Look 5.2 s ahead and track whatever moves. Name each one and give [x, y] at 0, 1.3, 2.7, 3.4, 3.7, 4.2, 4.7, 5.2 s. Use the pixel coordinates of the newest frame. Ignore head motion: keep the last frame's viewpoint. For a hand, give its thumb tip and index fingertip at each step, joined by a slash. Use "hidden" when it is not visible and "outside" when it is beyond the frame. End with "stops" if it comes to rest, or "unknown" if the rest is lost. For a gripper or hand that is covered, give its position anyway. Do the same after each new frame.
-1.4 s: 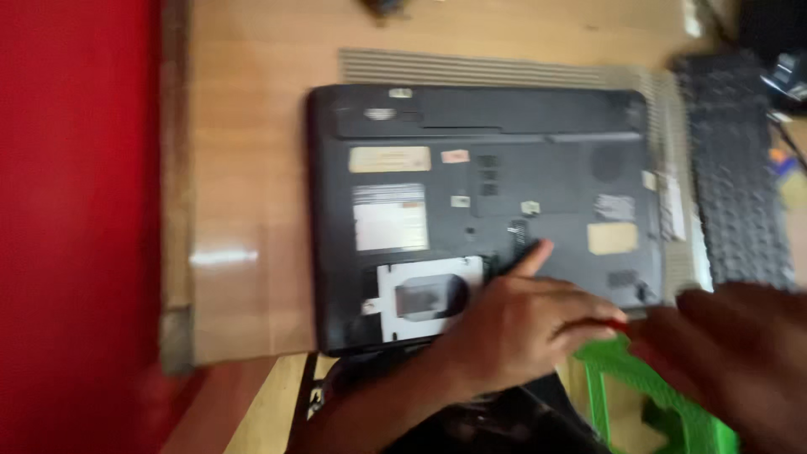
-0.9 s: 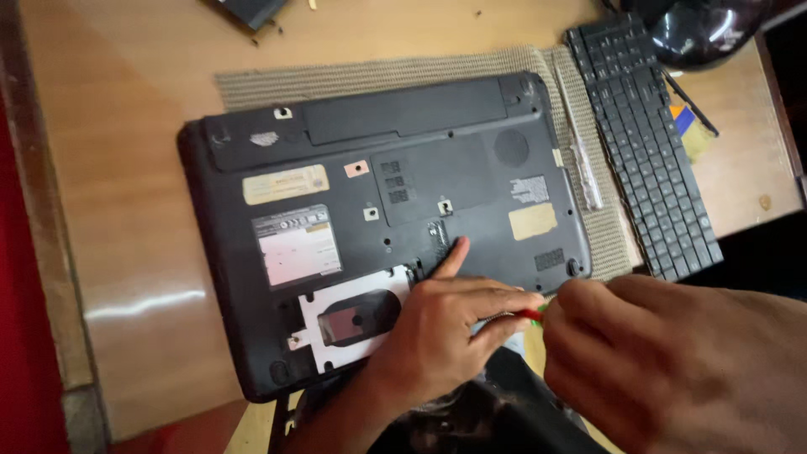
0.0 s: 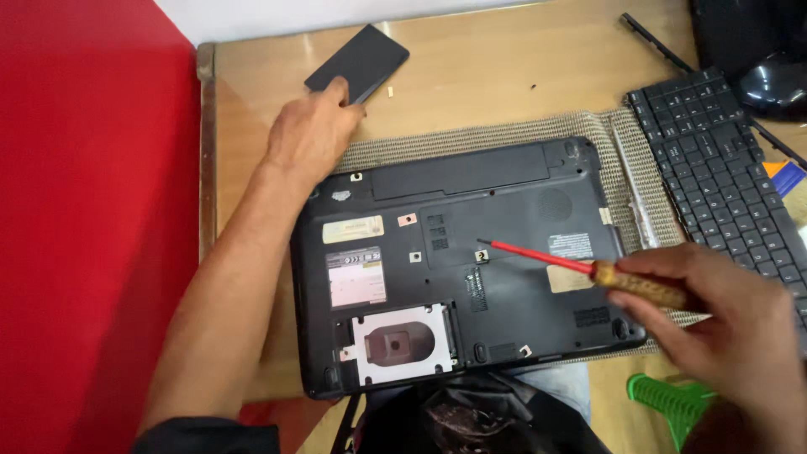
screwdriver with red shaft and yellow handle: [595, 270] [506, 284] [498, 318] [353, 385] [377, 373] [381, 370] [422, 365] [428, 366]
left hand: [333, 130]/[345, 128] [275, 403]/[278, 397] [292, 404]/[286, 399] [298, 408]/[285, 403] [295, 410]/[284, 406] [275, 415]/[277, 413] [281, 425]/[295, 413] [281, 431]/[287, 423]
right hand: [617, 313]/[625, 271] [523, 308]/[528, 276] [521, 344]/[515, 308] [393, 402]/[346, 379] [433, 398]/[377, 364] [422, 384]/[386, 358] [457, 375]/[446, 350] [455, 366]/[448, 342]

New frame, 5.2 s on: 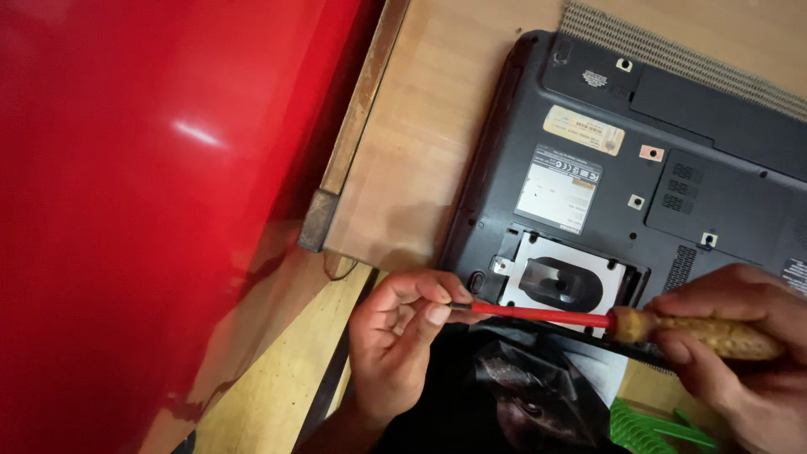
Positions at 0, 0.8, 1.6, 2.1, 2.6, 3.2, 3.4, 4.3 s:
screwdriver with red shaft and yellow handle: [614, 323] [627, 301] [608, 235] [562, 187] hidden hidden hidden hidden
small dark screw: [449, 305] [458, 280] hidden hidden hidden hidden hidden hidden
left hand: [441, 313]/[443, 307] [454, 284]/[453, 289] [476, 205]/[479, 196] [490, 226]/[509, 180] [541, 246]/[555, 213] [550, 260]/[538, 202] [514, 255]/[497, 204] [566, 190]/[574, 152]
right hand: [664, 342]/[664, 312] [695, 333]/[693, 280] [616, 288]/[636, 210] [527, 251]/[593, 118] [592, 258]/[590, 230] [619, 256]/[565, 222] [542, 235]/[575, 227] [561, 264]/[542, 215]

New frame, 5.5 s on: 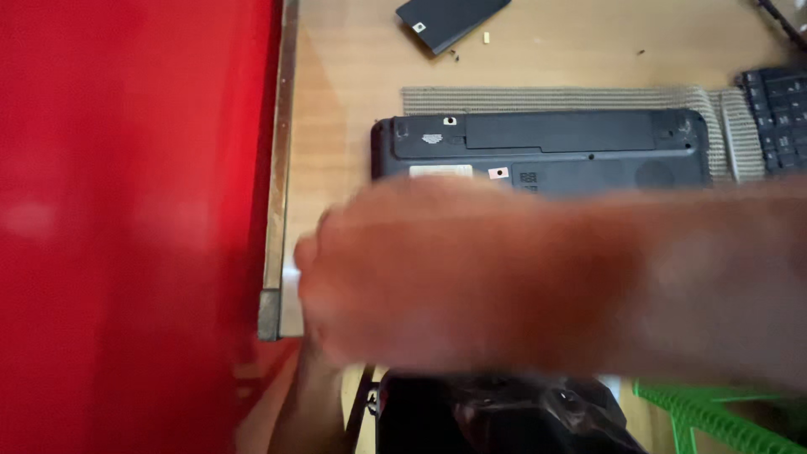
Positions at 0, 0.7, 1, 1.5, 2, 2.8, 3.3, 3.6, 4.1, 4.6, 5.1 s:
left hand: [389, 330]/[383, 309] [376, 392]/[370, 367] [374, 406]/[367, 378] [422, 393]/[410, 351] [407, 319]/[396, 280] [403, 297]/[412, 263] [383, 313]/[372, 282] [348, 311]/[366, 259] [396, 314]/[391, 291] [400, 301]/[395, 281] [384, 310]/[382, 267]
right hand: [375, 343]/[389, 317] [336, 314]/[320, 313] [360, 286]/[357, 318] [355, 307]/[364, 310] [385, 322]/[356, 316] [349, 276]/[387, 289] [370, 318]/[362, 299] [354, 323]/[369, 309] [384, 332]/[364, 294] [370, 317]/[352, 303] [359, 317]/[355, 302]

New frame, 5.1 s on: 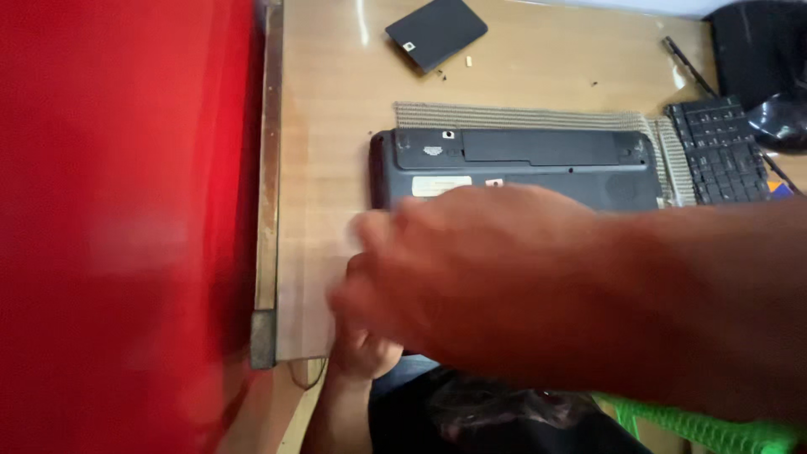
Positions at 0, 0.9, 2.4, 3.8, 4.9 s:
screwdriver with red shaft and yellow handle: hidden hidden [615, 205] [641, 237] [643, 237]
black rectangular drive bay cover: [436, 32] [436, 32] [504, 278] [501, 293] [495, 300]
left hand: [406, 309]/[400, 265] [399, 302]/[394, 259] [485, 331]/[509, 261] [480, 340]/[514, 283] [482, 353]/[458, 333]
right hand: [413, 308]/[400, 295] [431, 322]/[429, 298] [597, 235]/[629, 237] [609, 260]/[622, 262] [607, 255]/[620, 262]

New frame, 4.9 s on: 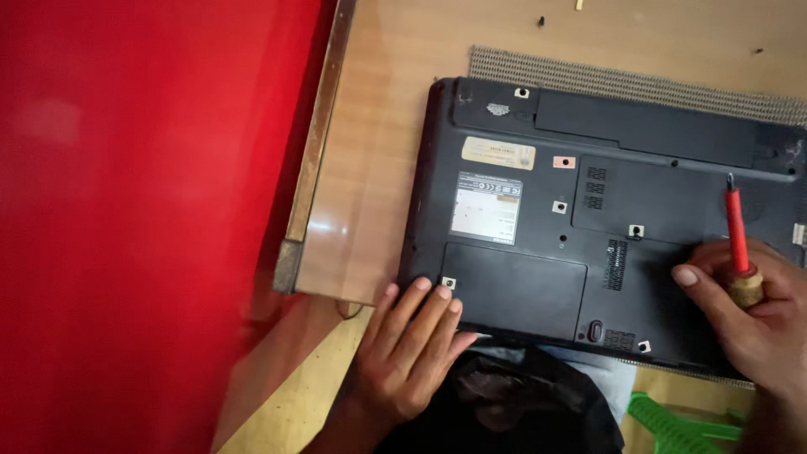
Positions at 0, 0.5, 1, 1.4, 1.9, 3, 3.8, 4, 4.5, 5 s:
screwdriver with red shaft and yellow handle: [741, 267] [588, 281] [593, 306] [593, 313] [598, 315] [654, 288] [622, 297] [660, 294] [647, 298] [620, 307]
black rectangular drive bay cover: [514, 291] [505, 290] [511, 276] [514, 275] [524, 274] [525, 282] [530, 284] [538, 284] [548, 287] [522, 283]
left hand: [483, 342]/[461, 314] [470, 335]/[463, 311] [496, 332]/[471, 299] [493, 314]/[474, 279] [477, 315]/[467, 257] [488, 321]/[478, 259] [499, 337]/[509, 250] [497, 338]/[511, 250] [512, 332]/[532, 254] [514, 337]/[496, 248]
right hand: [683, 278]/[696, 290] [574, 302]/[565, 254] [587, 311]/[562, 279] [570, 341]/[571, 276] [565, 346]/[573, 265] [611, 310]/[606, 263] [595, 340]/[604, 268] [617, 325]/[627, 275] [614, 325]/[619, 278] [591, 337]/[594, 285]

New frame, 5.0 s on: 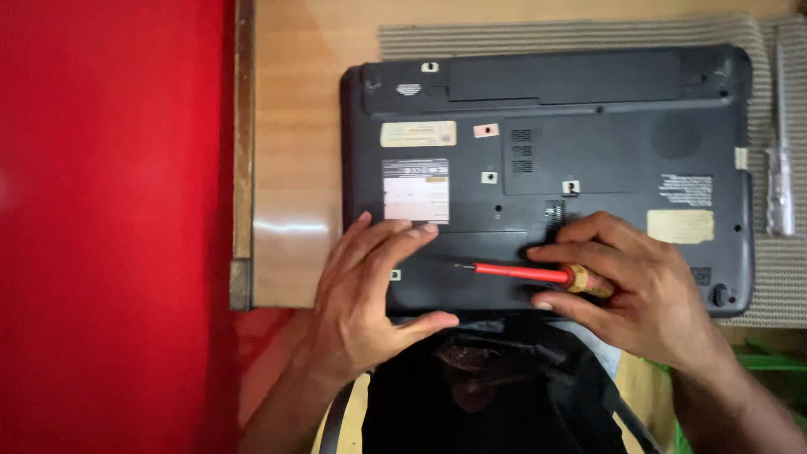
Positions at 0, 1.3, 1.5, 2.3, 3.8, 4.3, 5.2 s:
screwdriver with red shaft and yellow handle: [561, 277] [511, 271] [505, 280] [486, 280] [502, 296] [552, 304] [491, 270]
black rectangular drive bay cover: [456, 271] [427, 271] [427, 271] [427, 271] [442, 266] [454, 271] [456, 270]
left hand: [463, 324]/[423, 241] [422, 316]/[374, 287] [414, 314]/[368, 288] [409, 317]/[369, 290] [429, 301]/[432, 247] [429, 289]/[435, 251] [511, 304]/[457, 245]
right hand: [538, 311]/[534, 259] [539, 299]/[511, 261] [548, 300]/[498, 272] [541, 299]/[480, 281] [510, 302]/[492, 253] [548, 331]/[537, 284] [533, 295]/[493, 262]

